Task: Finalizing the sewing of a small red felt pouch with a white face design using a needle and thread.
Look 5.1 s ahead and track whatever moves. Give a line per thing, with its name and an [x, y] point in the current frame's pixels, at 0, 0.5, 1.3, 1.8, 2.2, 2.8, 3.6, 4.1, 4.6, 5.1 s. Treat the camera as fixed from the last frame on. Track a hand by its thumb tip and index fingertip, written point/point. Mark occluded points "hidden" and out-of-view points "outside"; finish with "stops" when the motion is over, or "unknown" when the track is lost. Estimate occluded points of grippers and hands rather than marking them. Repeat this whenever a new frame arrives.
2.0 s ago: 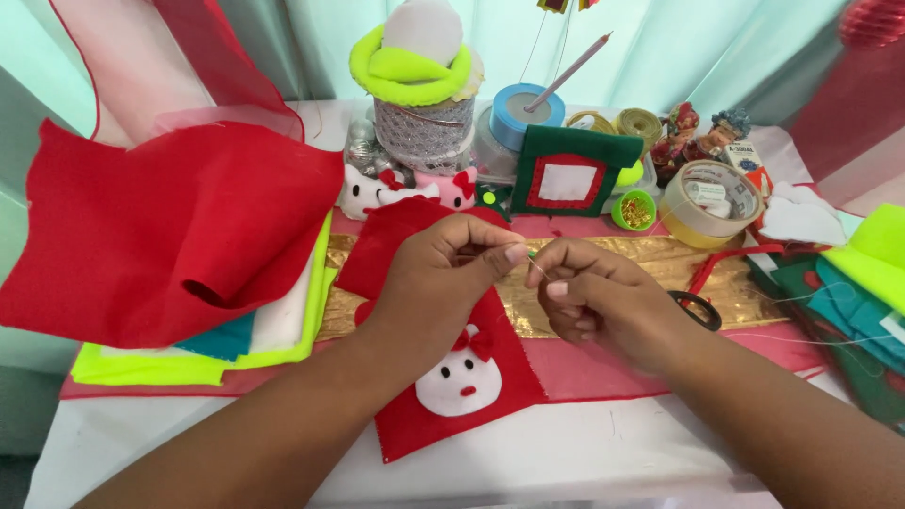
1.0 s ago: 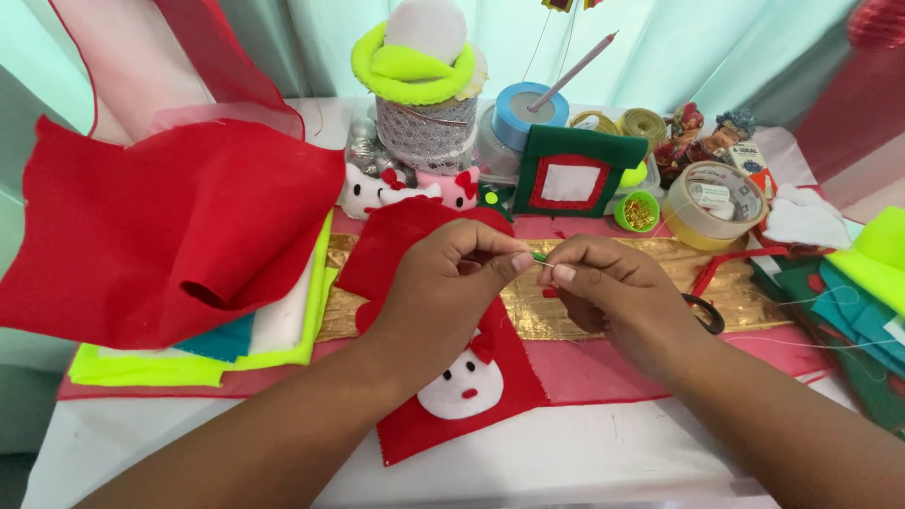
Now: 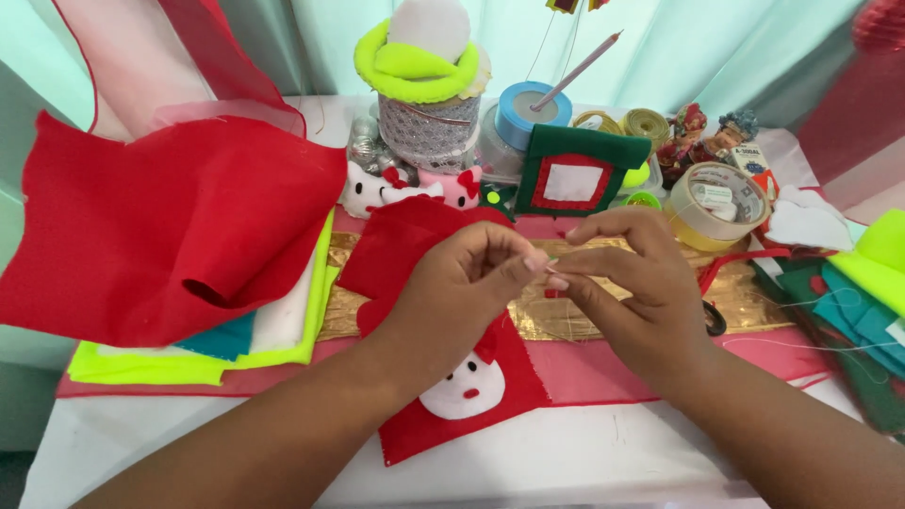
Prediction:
needle with white thread: [550, 270] [542, 298] [549, 270] [552, 272] [549, 271] [553, 268] [554, 276] [557, 283] [540, 261] [537, 263]
left hand: [539, 258]/[541, 261] [548, 273]/[554, 293] [540, 267]/[541, 285] [546, 276]/[545, 282] [547, 275]/[541, 286] [548, 275]/[547, 286] [547, 284]/[545, 271] [546, 282]/[564, 276] [516, 246]/[520, 252] [509, 236]/[512, 242]
right hand: [559, 277]/[552, 268] [546, 315]/[531, 315] [558, 274]/[550, 267] [560, 272]/[567, 262] [557, 273]/[550, 267] [566, 261]/[556, 258] [566, 264]/[563, 279] [557, 277]/[557, 293] [561, 272]/[548, 277] [559, 282]/[546, 286]

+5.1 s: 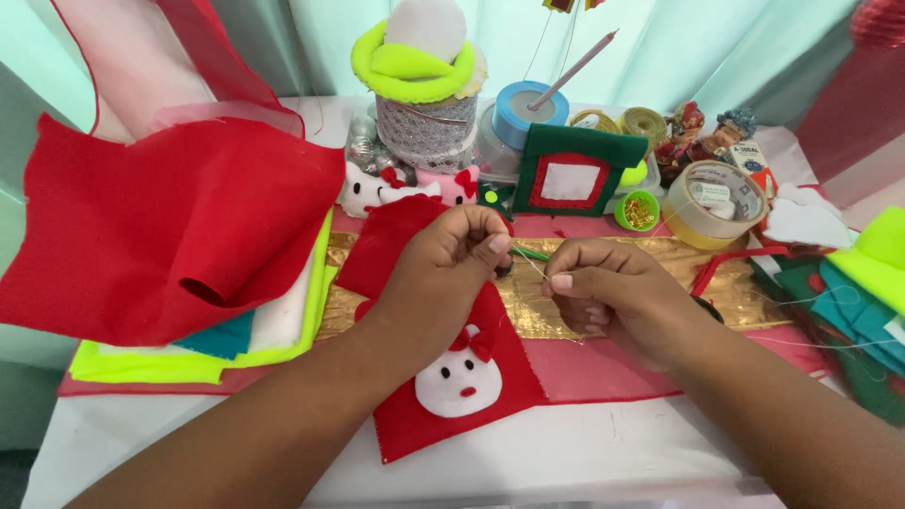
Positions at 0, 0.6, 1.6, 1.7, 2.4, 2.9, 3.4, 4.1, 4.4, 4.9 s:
needle with white thread: [532, 263] [533, 267] [528, 280] [525, 278] [550, 278] [547, 274] [540, 271] [539, 274] [525, 275] [533, 274]
left hand: [504, 237]/[507, 243] [501, 236]/[508, 243] [501, 238]/[508, 247] [503, 239]/[510, 248] [532, 277]/[537, 258] [542, 281]/[550, 281] [536, 269]/[540, 272] [533, 272]/[539, 264] [509, 262]/[526, 231] [535, 280]/[542, 258]
right hand: [554, 282]/[541, 287] [556, 293]/[541, 295] [543, 311]/[529, 309] [540, 311]/[525, 310] [572, 264]/[560, 258] [581, 253]/[573, 239] [554, 285]/[548, 275] [537, 289]/[539, 287] [538, 284]/[533, 284] [550, 266]/[548, 274]

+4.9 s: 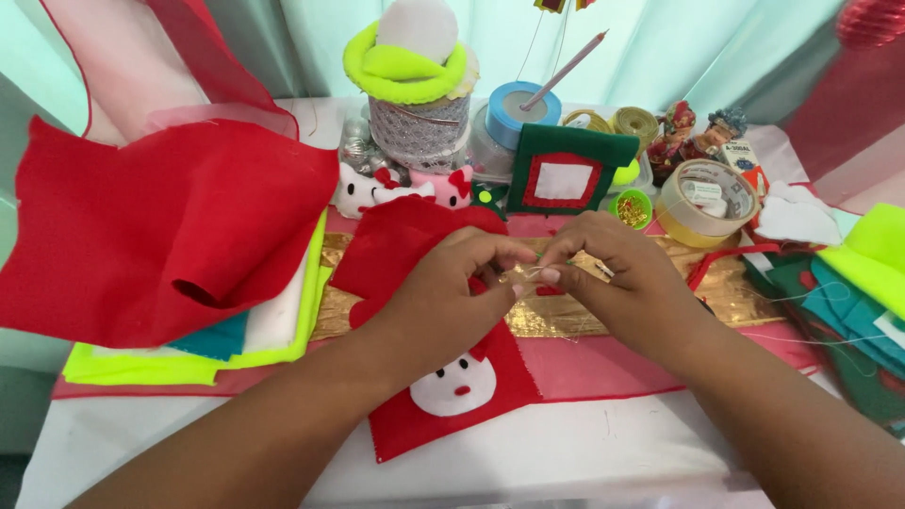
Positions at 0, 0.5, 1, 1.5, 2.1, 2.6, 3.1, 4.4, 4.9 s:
black-handled scissors: [704, 307] [704, 307] [704, 307] [704, 307] [704, 307] [704, 307] [704, 307] [704, 307] [673, 310]
needle with white thread: [527, 274] [544, 283] [548, 284] [547, 287] [537, 271] [549, 246] [550, 247] [539, 279] [480, 233]
left hand: [530, 280]/[537, 258] [528, 262]/[533, 272] [535, 277]/[555, 268] [537, 283]/[550, 273] [508, 249]/[512, 257] [503, 252]/[507, 257] [497, 251]/[505, 259] [534, 272]/[555, 292] [475, 228]/[496, 234]
right hand: [544, 266]/[543, 274] [564, 277]/[565, 276] [562, 277]/[563, 276] [557, 282]/[554, 278] [528, 306]/[546, 334] [599, 235]/[614, 277] [605, 242]/[623, 281] [531, 298]/[539, 299] [544, 303]/[535, 292]

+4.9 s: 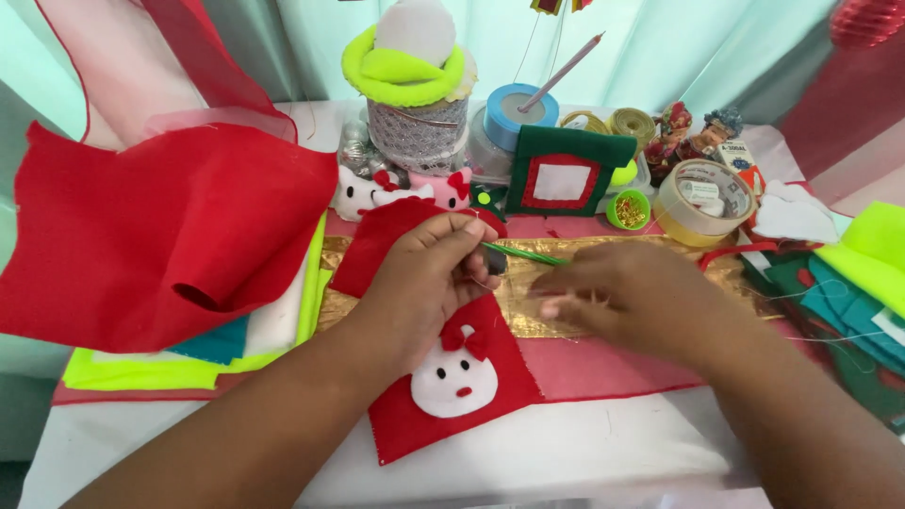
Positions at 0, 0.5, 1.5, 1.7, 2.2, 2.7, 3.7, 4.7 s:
black-handled scissors: [669, 309] [651, 311] [626, 220] [647, 189] [727, 156] [660, 218] [622, 182] [597, 260]
needle with white thread: [479, 233] [492, 223] [514, 241] [507, 224] [473, 203] [504, 221] stops
left hand: [475, 229]/[495, 234] [494, 239]/[513, 255] [507, 249]/[528, 257] [499, 240]/[517, 241] [470, 213]/[495, 221] [495, 237]/[513, 242] [500, 245]/[522, 249] [496, 239]/[518, 251]
right hand: [544, 303]/[534, 292] [647, 299]/[660, 305] [630, 237]/[603, 219] [634, 206]/[636, 174] [795, 118]/[799, 121] [717, 164]/[702, 140] [661, 217]/[645, 208] [590, 294]/[558, 236]

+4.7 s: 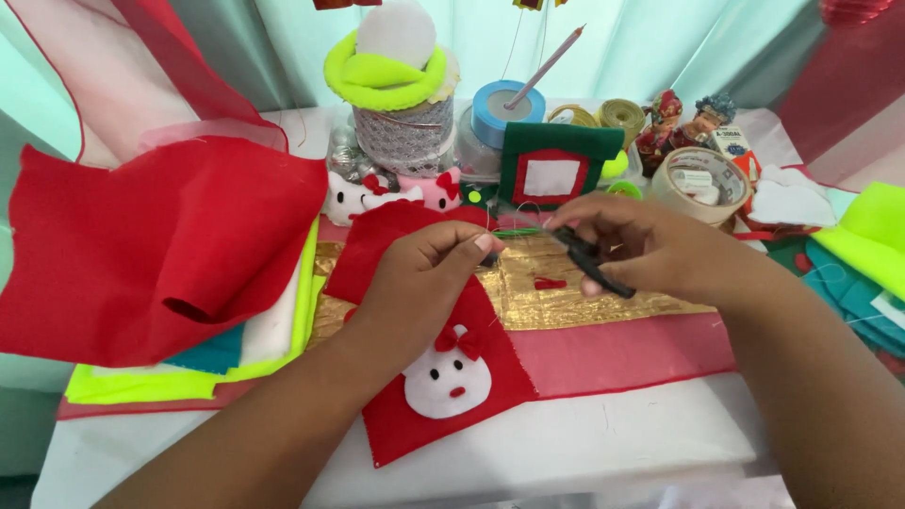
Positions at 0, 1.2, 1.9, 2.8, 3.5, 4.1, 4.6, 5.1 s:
black-handled scissors: [583, 256] [567, 260] [583, 214] [602, 292] stops
needle with white thread: [491, 226] [482, 227] [487, 234] [535, 261] [660, 221] [657, 190] hidden hidden
left hand: [481, 239]/[504, 249] [485, 247]/[498, 265] [472, 242]/[493, 248] [507, 253]/[528, 261] [533, 332]/[536, 346] [473, 250]/[470, 281] [447, 276]/[447, 277] [453, 339]/[433, 336]
right hand: [581, 290]/[546, 233] [596, 271]/[553, 238] [606, 232]/[582, 200] [563, 256]/[523, 310] [780, 92]/[792, 96] outside unknown

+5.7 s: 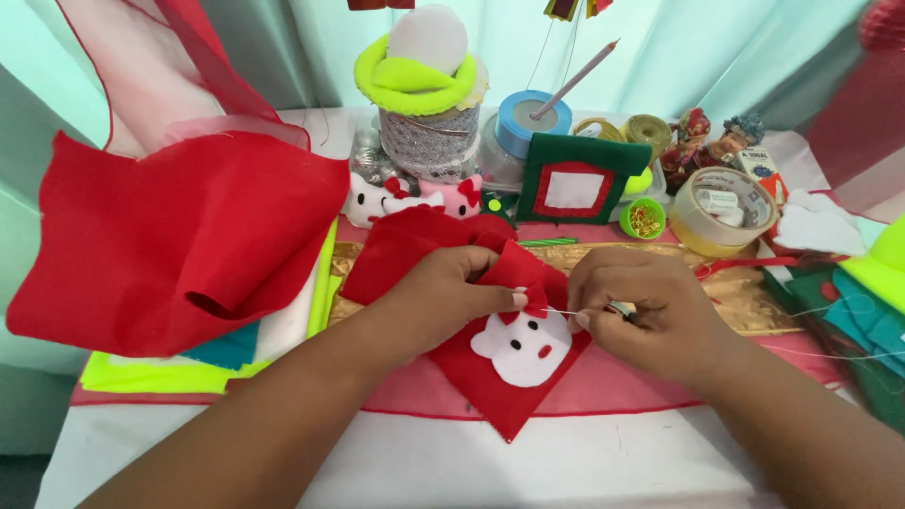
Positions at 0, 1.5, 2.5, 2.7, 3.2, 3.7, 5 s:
red felt pouch with white face: [515, 339] [514, 343] [525, 407] [521, 429] [510, 430] [499, 433] [526, 388]
needle with white thread: [563, 312] [544, 315] [556, 274] [548, 287] [552, 340] hidden [571, 259]
left hand: [518, 309]/[521, 300] [511, 312]/[520, 304] [528, 390]/[560, 363] [534, 416]/[564, 394] [520, 393]/[548, 375] [515, 401]/[549, 381] [528, 353]/[552, 312]
right hand: [570, 313]/[590, 333] [552, 313]/[575, 329] [582, 265]/[561, 266] [578, 272]/[557, 282] [559, 329]/[552, 341] [557, 367]/[558, 390] [585, 261]/[576, 254]

